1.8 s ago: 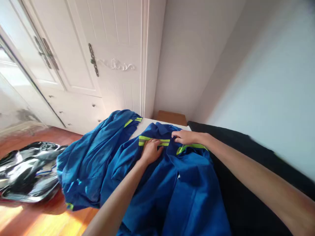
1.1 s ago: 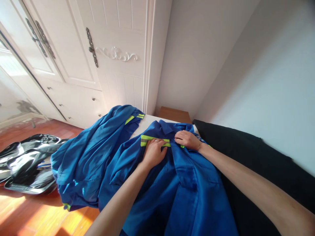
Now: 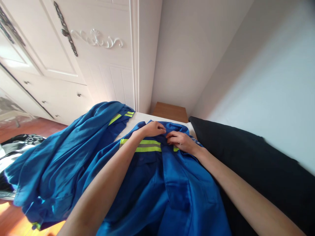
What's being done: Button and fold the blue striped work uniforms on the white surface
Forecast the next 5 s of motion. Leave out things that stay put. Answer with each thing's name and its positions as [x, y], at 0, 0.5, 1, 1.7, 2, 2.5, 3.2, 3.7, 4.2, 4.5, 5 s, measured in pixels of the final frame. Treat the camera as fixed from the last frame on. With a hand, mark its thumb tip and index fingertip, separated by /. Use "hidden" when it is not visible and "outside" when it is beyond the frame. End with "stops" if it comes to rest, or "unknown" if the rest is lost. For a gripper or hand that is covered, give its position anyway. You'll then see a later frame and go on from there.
left hand: [165, 132]/[166, 134] [168, 129]/[164, 134] [172, 128]/[166, 133] [172, 130]/[169, 134] [168, 137]/[172, 128] [167, 135]/[170, 128] [166, 138]/[170, 134] [164, 140]/[169, 137] [163, 142]/[171, 131] [164, 130]/[166, 127] [154, 123]/[160, 123]
right hand: [169, 142]/[167, 146] [171, 140]/[167, 142] [170, 141]/[167, 140] [171, 140]/[169, 139] [171, 139]/[168, 138] [168, 142]/[165, 142] [171, 141]/[169, 140] [170, 140]/[167, 134] [167, 140]/[165, 137] [169, 136]/[168, 131] [166, 140]/[166, 136]

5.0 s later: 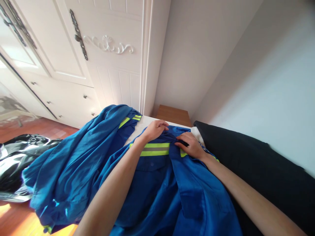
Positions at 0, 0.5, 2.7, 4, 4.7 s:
blue work jacket with yellow reflective stripes: [171, 191] [171, 189] [169, 184] stops
left hand: [163, 127]/[169, 127] [160, 129]/[163, 130] unknown
right hand: [175, 144]/[175, 140] [190, 131]/[189, 125] [196, 130]/[201, 128] [195, 128]/[189, 126] [191, 129]/[193, 129]

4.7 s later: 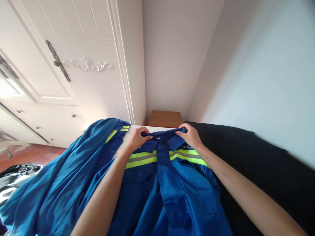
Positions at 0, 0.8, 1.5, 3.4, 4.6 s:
left hand: [152, 136]/[149, 135] [149, 134]/[143, 130] [144, 131]/[143, 130] [146, 135]/[145, 137] [127, 142]/[126, 141]
right hand: [176, 131]/[179, 131] [177, 130]/[176, 130] [176, 134]/[178, 131] [170, 143]/[168, 141] [144, 136]/[144, 136]

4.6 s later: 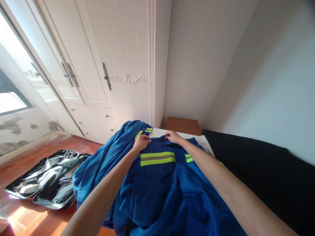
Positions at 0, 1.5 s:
blue work jacket with yellow reflective stripes: [173, 190] [176, 215]
left hand: [151, 141]/[150, 140] [130, 173]/[132, 161]
right hand: [165, 138]/[164, 138] outside

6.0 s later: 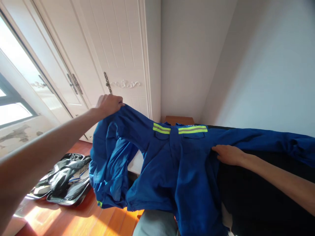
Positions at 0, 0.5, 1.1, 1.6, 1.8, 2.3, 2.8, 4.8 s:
blue work jacket with yellow reflective stripes: [173, 169] [173, 170] [172, 169] [172, 169] [172, 169] [172, 169] [172, 169] [173, 176]
left hand: [125, 105]/[120, 104] [141, 130]/[142, 125] [157, 145]/[157, 137] [157, 145]/[158, 138] [157, 151]/[161, 147] [156, 168]/[157, 159] [173, 166]/[173, 157] [147, 235]/[149, 226]

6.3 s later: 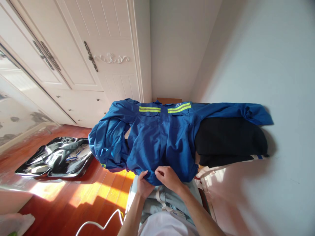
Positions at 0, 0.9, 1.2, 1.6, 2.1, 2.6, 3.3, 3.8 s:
blue work jacket with yellow reflective stripes: [162, 142] [162, 140] [161, 138] [162, 135] [162, 134] [161, 128] [160, 131] [160, 139]
left hand: [149, 172]/[151, 169] [127, 124]/[126, 122] [122, 108]/[119, 105] [119, 103]/[117, 103] [120, 103]/[117, 103] [123, 84]/[118, 85] [127, 100]/[125, 96] [141, 126]/[144, 119]
right hand: [157, 172]/[156, 178] [204, 114]/[204, 113] [209, 107]/[213, 108] [212, 96]/[215, 102] [182, 102]/[185, 104] [183, 95]/[184, 97] [186, 100]/[187, 98] [223, 106]/[221, 106]

